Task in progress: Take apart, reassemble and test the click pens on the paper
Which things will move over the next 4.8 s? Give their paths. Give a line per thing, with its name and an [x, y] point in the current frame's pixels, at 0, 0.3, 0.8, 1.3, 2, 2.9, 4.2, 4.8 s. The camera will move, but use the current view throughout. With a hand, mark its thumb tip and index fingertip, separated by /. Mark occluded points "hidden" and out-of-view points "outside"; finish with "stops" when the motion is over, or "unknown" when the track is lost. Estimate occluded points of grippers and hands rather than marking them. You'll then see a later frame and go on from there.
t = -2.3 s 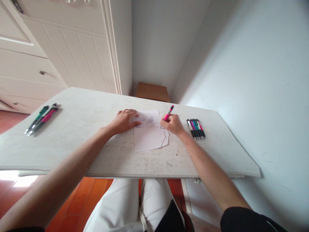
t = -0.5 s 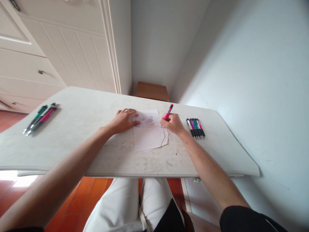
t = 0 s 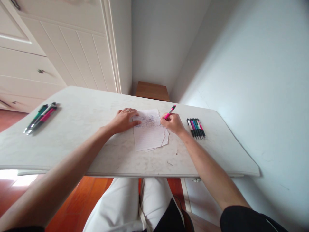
pink click pen with black grip: [168, 115] [169, 115] [170, 114] [170, 112] [164, 115] [161, 120] [171, 120] [170, 120]
right hand: [162, 121]/[163, 124] [163, 120]/[164, 123] [163, 118]/[163, 120] [162, 113]/[161, 111] [160, 118]/[167, 102] [161, 124]/[158, 109] [170, 106]/[173, 119] [170, 106]/[171, 119]

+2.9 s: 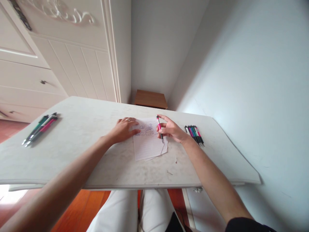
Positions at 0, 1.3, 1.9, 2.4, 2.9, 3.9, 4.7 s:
pink click pen with black grip: [160, 128] [170, 128] [169, 128] [168, 126] [178, 127] [202, 134] [202, 135]
right hand: [160, 131]/[157, 117] [169, 114]/[172, 127] [169, 114]/[170, 127] [171, 111]/[163, 122] [176, 121]/[174, 119] [201, 131]/[200, 134] [201, 130]/[199, 130]

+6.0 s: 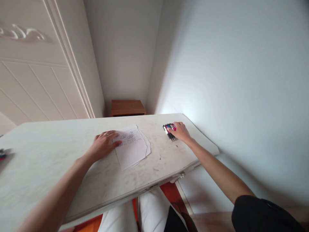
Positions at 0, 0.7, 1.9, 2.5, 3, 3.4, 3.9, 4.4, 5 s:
pink click pen with black grip: [2, 158] [2, 158] [2, 158] [2, 158] outside outside outside [107, 140] [140, 126]
left hand: [120, 140]/[119, 135] [120, 139]/[120, 134] outside outside outside outside outside [105, 143]/[103, 146] [139, 128]/[136, 131]
right hand: [169, 129]/[173, 125] [145, 143]/[144, 146] [138, 137]/[138, 139] [138, 138]/[137, 140] [138, 138]/[137, 140] [138, 139]/[137, 140] [138, 139]/[137, 140] [138, 138]/[136, 140] [139, 132]/[137, 131]

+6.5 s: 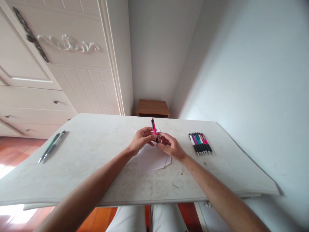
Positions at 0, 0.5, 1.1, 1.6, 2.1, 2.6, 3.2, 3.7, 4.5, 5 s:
left hand: [157, 136]/[155, 132] [155, 132]/[153, 132] [153, 129]/[151, 128] [151, 128]/[150, 129] [151, 130]/[151, 128] [149, 131]/[149, 133] [148, 127]/[145, 139] [152, 132]/[151, 130] [152, 130]/[152, 133] [151, 129]/[153, 131]
right hand: [157, 145]/[155, 135] [164, 133]/[164, 138] [171, 128]/[172, 138] [171, 127]/[170, 137] [168, 130]/[166, 137] [166, 132]/[166, 139] [166, 133]/[165, 140] [167, 131]/[167, 139] stops

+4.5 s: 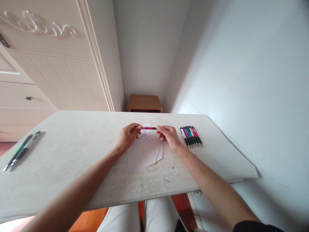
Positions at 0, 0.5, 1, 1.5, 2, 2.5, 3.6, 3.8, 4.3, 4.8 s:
left hand: [142, 126]/[142, 129] [141, 124]/[143, 127] [143, 128]/[142, 122] [142, 127]/[142, 126] [139, 127]/[141, 125] [139, 126]/[141, 124] [139, 126]/[138, 133] [138, 124]/[135, 137] [142, 128]/[141, 124] [139, 124]/[140, 130]
right hand: [157, 126]/[157, 134] [158, 126]/[158, 134] [158, 125]/[159, 134] [159, 125]/[160, 134] [161, 122]/[157, 133] [163, 121]/[163, 132] [163, 124]/[163, 134] [161, 125]/[162, 134] [164, 122]/[164, 131] [163, 123]/[163, 131]

